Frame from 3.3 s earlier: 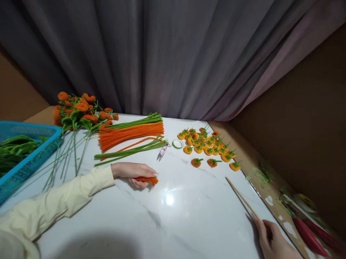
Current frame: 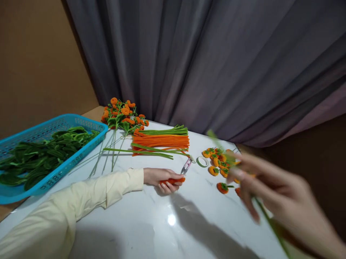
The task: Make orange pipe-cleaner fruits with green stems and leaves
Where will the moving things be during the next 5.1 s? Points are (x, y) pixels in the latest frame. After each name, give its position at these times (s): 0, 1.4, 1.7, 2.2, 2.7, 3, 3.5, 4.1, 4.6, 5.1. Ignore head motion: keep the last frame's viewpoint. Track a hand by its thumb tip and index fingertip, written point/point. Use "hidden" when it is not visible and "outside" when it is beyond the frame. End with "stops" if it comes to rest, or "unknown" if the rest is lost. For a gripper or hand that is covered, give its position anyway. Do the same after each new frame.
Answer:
coiled orange pipe cleaner: (175, 181) (179, 174) (180, 174) (180, 174) (184, 183) (187, 191) (186, 186) (184, 182) (187, 192) (180, 189)
green pipe cleaner: (254, 196) (194, 211) (194, 212) (194, 212) (196, 219) (196, 226) (195, 225) (193, 223) (191, 220) (160, 212)
left hand: (186, 174)/(175, 183) (184, 166)/(182, 169) (183, 167)/(183, 169) (183, 167)/(182, 168) (188, 175)/(189, 180) (192, 184)/(189, 186) (191, 179)/(188, 181) (188, 176)/(187, 175) (196, 187)/(193, 188) (190, 180)/(192, 187)
right hand: (224, 183)/(212, 167) (191, 209)/(195, 224) (189, 207)/(195, 223) (190, 206)/(195, 222) (190, 206)/(194, 221) (189, 205)/(192, 219) (189, 206)/(187, 223) (188, 208)/(185, 227) (187, 206)/(185, 222) (200, 184)/(195, 194)

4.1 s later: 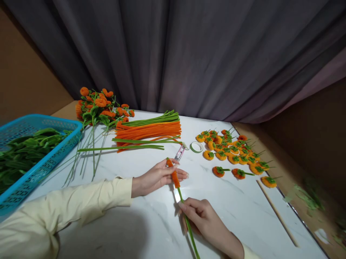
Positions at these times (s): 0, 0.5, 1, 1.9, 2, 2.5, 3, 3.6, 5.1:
coiled orange pipe cleaner: (174, 173) (177, 184) (170, 182) (168, 178) (165, 178) (163, 180) (164, 177) (168, 172) (180, 179)
green pipe cleaner: (185, 216) (184, 213) (148, 211) (185, 164) (186, 167) (184, 176) (181, 175) (180, 172) (192, 172)
left hand: (178, 167)/(178, 165) (186, 179)/(184, 179) (181, 171)/(183, 178) (178, 167)/(176, 178) (177, 167)/(175, 177) (176, 171)/(171, 180) (175, 164)/(168, 176) (174, 158)/(170, 169) (185, 172)/(181, 182)
right hand: (178, 202)/(178, 220) (178, 199)/(178, 215) (190, 174)/(187, 184) (221, 157)/(212, 159) (215, 184)/(204, 185) (171, 206)/(168, 209) (171, 204)/(167, 208) (170, 198)/(168, 208) (189, 200)/(186, 204)

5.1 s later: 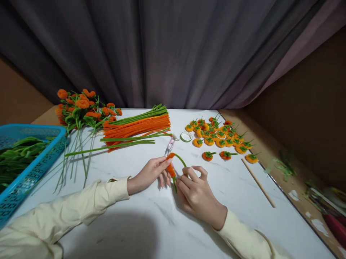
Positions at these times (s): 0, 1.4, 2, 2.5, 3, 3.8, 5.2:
right hand: (181, 184)/(178, 188) (179, 183)/(173, 179) (178, 181)/(172, 180) (179, 184)/(172, 183) (179, 185)/(173, 186) (179, 187)/(172, 186) (180, 181)/(171, 179)

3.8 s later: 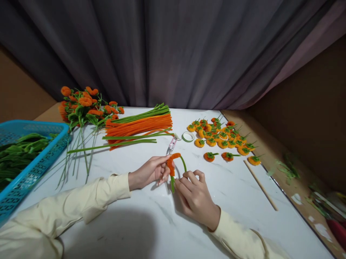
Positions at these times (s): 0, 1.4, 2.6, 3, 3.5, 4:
coiled orange pipe cleaner: (171, 163) (172, 164) (168, 189) (172, 174) (177, 173) (173, 182)
green pipe cleaner: (183, 162) (185, 160) (176, 183) (181, 173) (176, 171) (170, 170)
left hand: (171, 157)/(171, 169) (171, 159)/(173, 170) (182, 173)/(175, 188) (179, 165)/(169, 181) (180, 177)/(172, 189) (175, 191)/(167, 191)
right hand: (180, 186)/(174, 186) (182, 181)/(173, 178) (182, 180)/(180, 185) (189, 168)/(191, 174) (179, 180)/(179, 183) (179, 192)/(179, 192)

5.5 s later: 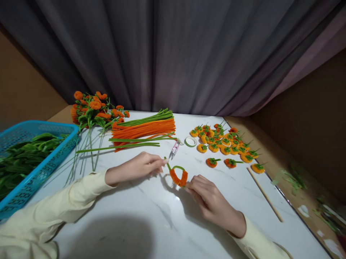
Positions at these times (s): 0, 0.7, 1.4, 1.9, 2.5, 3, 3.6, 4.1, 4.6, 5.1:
coiled orange pipe cleaner: (179, 180) (173, 178) (168, 178) (181, 166) (169, 179) (170, 186) (174, 192) (172, 196) (175, 188) (177, 183)
green pipe cleaner: (178, 168) (174, 171) (172, 187) (177, 178) (164, 189) (153, 199) (150, 197) (141, 200) (173, 177) (174, 170)
left hand: (169, 163)/(166, 174) (176, 173)/(173, 184) (171, 160)/(169, 174) (172, 172)/(172, 173) (175, 177)/(172, 178) (176, 184)/(172, 185) (173, 187)/(175, 184) (173, 181)/(175, 180) (171, 172)/(174, 167) (178, 203)/(167, 187)
right hand: (191, 190)/(185, 194) (188, 197)/(179, 198) (187, 201)/(179, 204) (191, 194)/(185, 198) (184, 195)/(178, 190) (181, 188)/(179, 195) (177, 190)/(175, 186) (176, 196)/(172, 188) (178, 189)/(180, 182) (182, 183)/(187, 183)

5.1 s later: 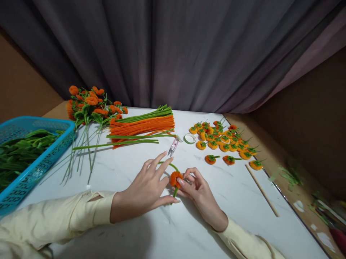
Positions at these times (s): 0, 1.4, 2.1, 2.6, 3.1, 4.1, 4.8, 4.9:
coiled orange pipe cleaner: (176, 180) (166, 189) (168, 179) (166, 188) (167, 188) (168, 175) stops
green pipe cleaner: (174, 167) (174, 192) (172, 187) (162, 203) (161, 205) (173, 193) (171, 189) (171, 190)
left hand: (177, 200)/(166, 184) (147, 183)/(144, 191) (170, 179)/(170, 183) (167, 190)/(169, 190) (171, 188)/(168, 187) (174, 163)/(167, 174) (175, 174)/(175, 180) (173, 177)/(173, 181)
right hand: (181, 180)/(186, 179) (177, 193)/(179, 199) (178, 191)/(176, 192) (176, 181)/(173, 182) (175, 184)/(171, 188) (166, 190)/(164, 204) (170, 194)/(167, 207) (170, 193)/(167, 206)

